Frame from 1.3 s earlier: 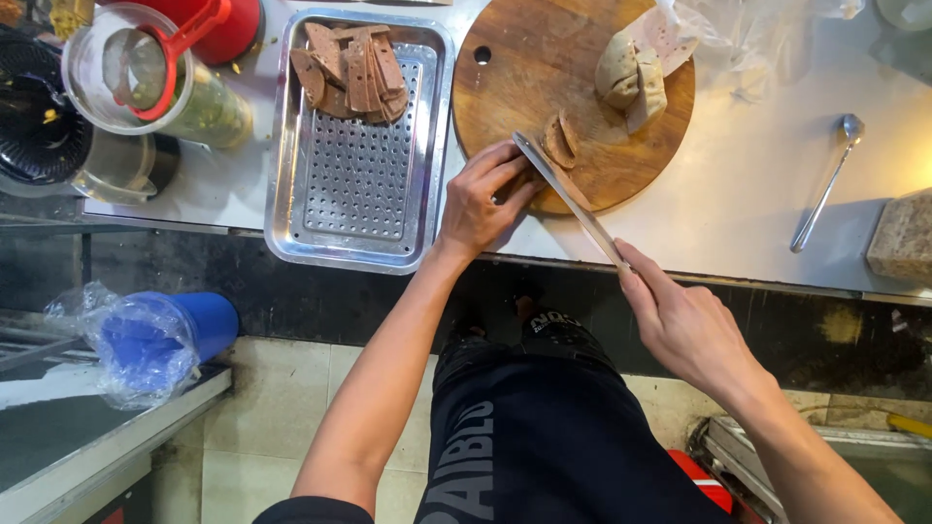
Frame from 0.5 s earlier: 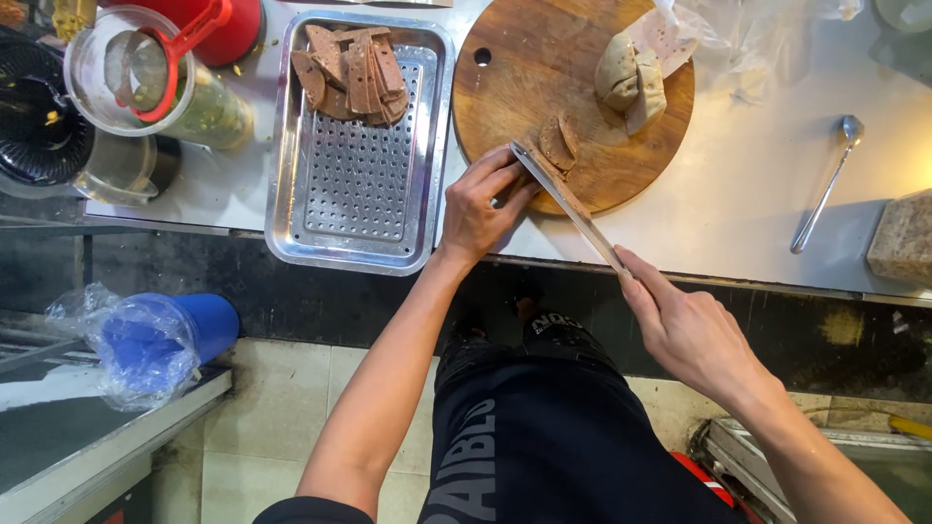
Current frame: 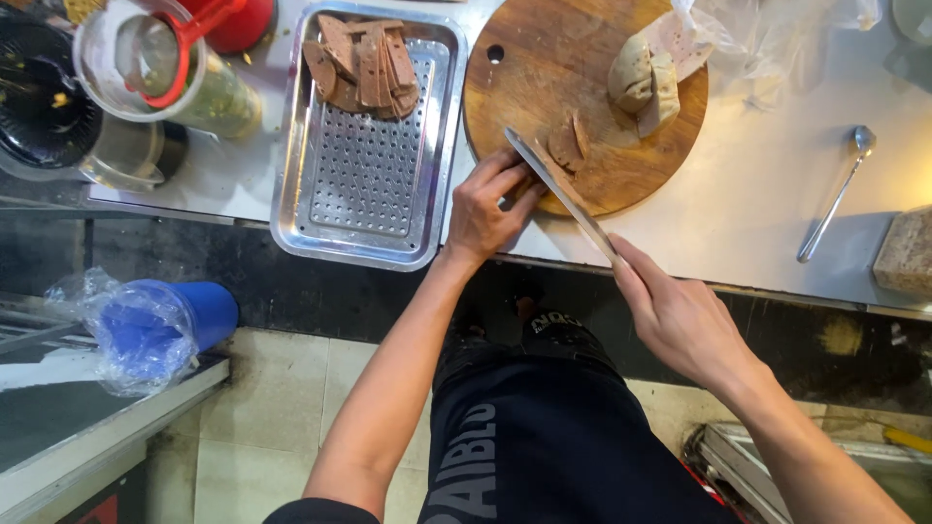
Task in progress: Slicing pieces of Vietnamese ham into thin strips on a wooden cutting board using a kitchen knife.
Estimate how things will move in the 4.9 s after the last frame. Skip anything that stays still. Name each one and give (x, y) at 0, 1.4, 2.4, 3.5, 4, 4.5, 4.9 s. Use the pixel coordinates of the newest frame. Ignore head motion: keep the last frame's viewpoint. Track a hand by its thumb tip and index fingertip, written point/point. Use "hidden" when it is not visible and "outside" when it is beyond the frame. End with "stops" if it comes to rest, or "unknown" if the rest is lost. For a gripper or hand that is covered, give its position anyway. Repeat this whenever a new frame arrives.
kitchen knife with wooden handle: (584, 220) (550, 179) (570, 213) (572, 181) (629, 215) (599, 230) (541, 212)
brown ham piece: (539, 170) (539, 169) (532, 175) (556, 129) (559, 116) (552, 126) (493, 125)
left hand: (539, 189)/(531, 164) (535, 191)/(525, 166) (530, 190)/(524, 163) (549, 151)/(565, 148) (542, 87)/(532, 60) (581, 126)/(558, 93) (512, 112)/(505, 84)
right hand: (621, 272)/(616, 237) (587, 224)/(579, 200) (608, 266)/(595, 240) (591, 233)/(595, 189) (676, 279)/(654, 252) (622, 267)/(592, 268) (560, 231)/(534, 234)

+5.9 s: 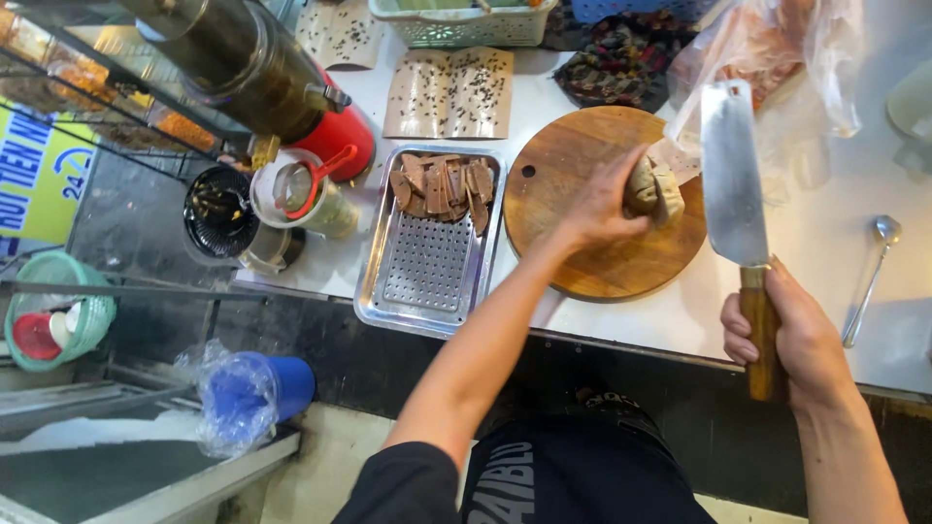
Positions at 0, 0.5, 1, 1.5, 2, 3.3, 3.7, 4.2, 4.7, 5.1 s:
kitchen knife with wooden handle: (743, 226) (699, 236) (602, 274) (596, 303) (585, 259) (588, 271) (604, 318) (594, 307) (607, 326) (588, 288)
pale rounded ham piece: (641, 186) (556, 226) (534, 251) (534, 252) (529, 245) (534, 252) (528, 252) stops
left hand: (647, 222)/(647, 146) (586, 252)/(575, 190) (573, 264)/(563, 227) (573, 263)/(565, 239) (572, 271)/(566, 240) stops
right hand: (768, 267)/(732, 270) (729, 276)/(698, 281) (612, 329)/(626, 294) (609, 353)/(625, 322) (600, 304)/(616, 279) (608, 317)/(617, 294) (624, 372)/(632, 343) (613, 354)/(620, 325) (627, 377)/(636, 351) (613, 336)/(619, 311)

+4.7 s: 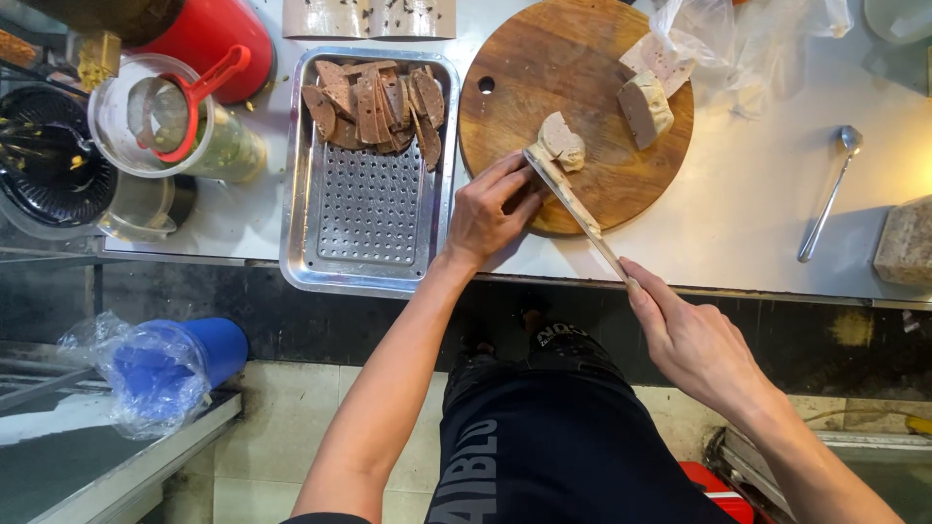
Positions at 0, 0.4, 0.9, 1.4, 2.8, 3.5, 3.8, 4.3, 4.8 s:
kitchen knife with wooden handle: (597, 243) (572, 207) (559, 191) (594, 240) (578, 187) (572, 222) (566, 215) (569, 216) (565, 195)
right hand: (633, 292)/(630, 261) (613, 254)/(606, 224) (599, 240)/(592, 213) (629, 291)/(623, 262) (612, 236)/(605, 222) (616, 272)/(607, 255) (602, 259)/(592, 240) (605, 266)/(598, 250) (596, 243)/(580, 223)

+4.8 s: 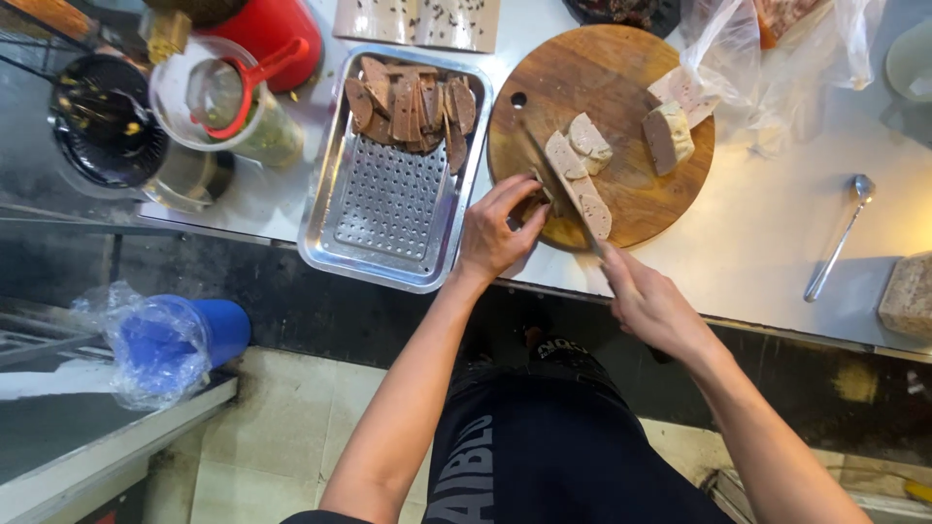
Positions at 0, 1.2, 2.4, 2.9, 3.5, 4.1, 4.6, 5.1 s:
kitchen knife with wooden handle: (578, 211) (571, 177) (613, 206) (553, 228) (385, 240) (607, 168) (664, 150) (595, 167)
pale rounded ham piece: (550, 186) (558, 163) (537, 149) (527, 147) (323, 191) (339, 162) stops
pink ham block with pale rind: (667, 138) (667, 138) (667, 138) (667, 138) (667, 138) (595, 138) (555, 138) (534, 187)
left hand: (543, 208)/(536, 183) (577, 217)/(583, 167) (561, 181)/(531, 106) (546, 139)/(539, 110) (332, 164)/(320, 147) (547, 171)/(522, 112) (592, 155)/(557, 88) (549, 208)/(533, 154)
right hand: (603, 259)/(590, 239) (586, 232)/(595, 190) (637, 235)/(616, 223) (573, 250)/(550, 258) (410, 242)/(402, 266) (647, 204)/(622, 244) (699, 187)/(667, 217) (596, 247)/(610, 197)

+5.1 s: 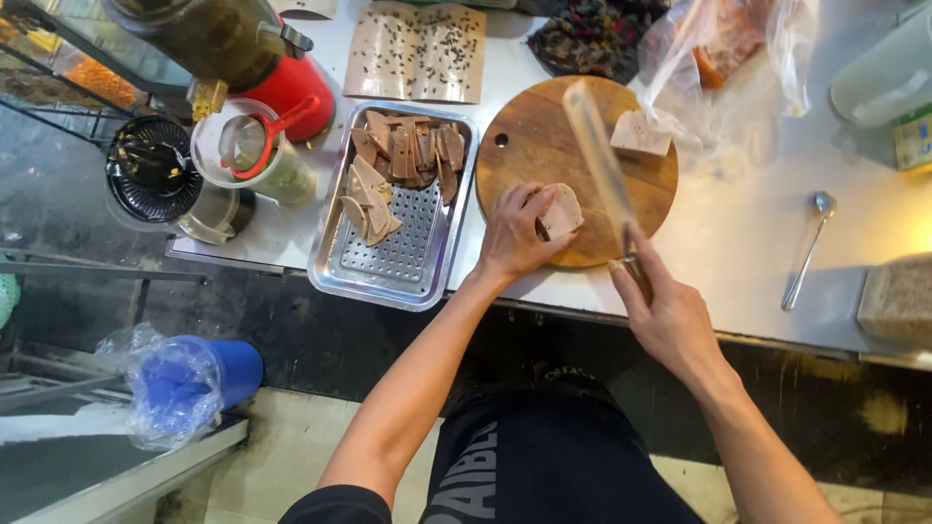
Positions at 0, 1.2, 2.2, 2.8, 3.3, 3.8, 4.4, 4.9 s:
kitchen knife with wooden handle: (615, 196) (584, 217) (601, 258) (598, 255) (603, 266) (579, 227) (601, 271) (585, 223)
left hand: (571, 237)/(555, 187) (568, 241)/(559, 204) (566, 236)/(557, 199) (565, 240)/(555, 203) stops
right hand: (618, 273)/(630, 225) (610, 260)/(614, 232) (630, 307)/(631, 276) (630, 303)/(628, 274) (632, 312)/(632, 284) (607, 270)/(608, 244) (633, 319)/(633, 292) (613, 267)/(611, 245)

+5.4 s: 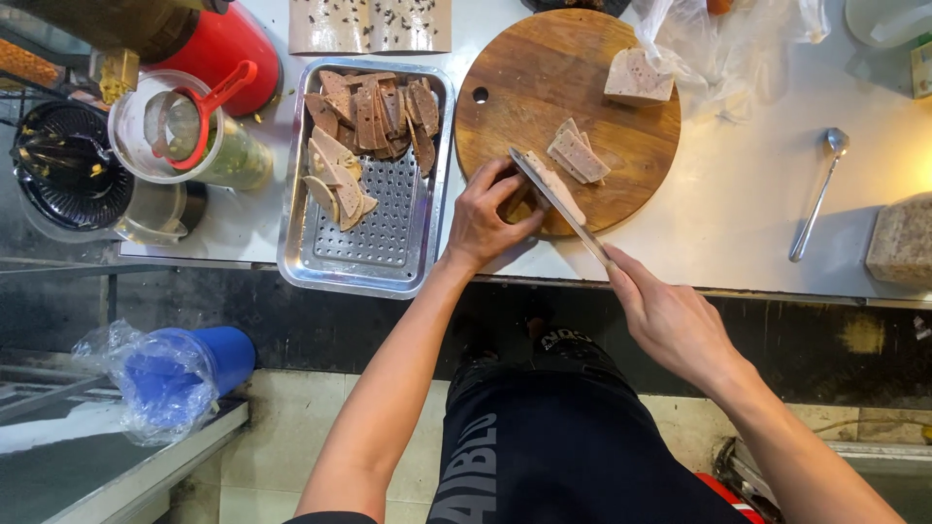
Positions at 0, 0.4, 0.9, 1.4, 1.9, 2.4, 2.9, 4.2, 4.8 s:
kitchen knife with wooden handle: (580, 231) (570, 213) (559, 211) (578, 233) (582, 246) (572, 207) (562, 212) (581, 205) (635, 229)
pink ham block with pale rind: (534, 192) (535, 191) (533, 192) (531, 194) (532, 197) (535, 188) (537, 191) (562, 164) (552, 153)
left hand: (542, 213)/(526, 177) (543, 218)/(527, 176) (539, 220)/(524, 182) (539, 218)/(522, 177) (539, 220)/(522, 180) (540, 222)/(523, 179) (541, 219)/(522, 180) (552, 182)/(570, 166) (560, 145)/(523, 102)
right hand: (613, 274)/(606, 246) (608, 255)/(602, 229) (597, 254)/(590, 228) (614, 277)/(604, 252) (618, 284)/(607, 263) (602, 249)/(593, 233) (597, 255)/(589, 239) (600, 246)/(606, 207) (662, 260)/(635, 266)

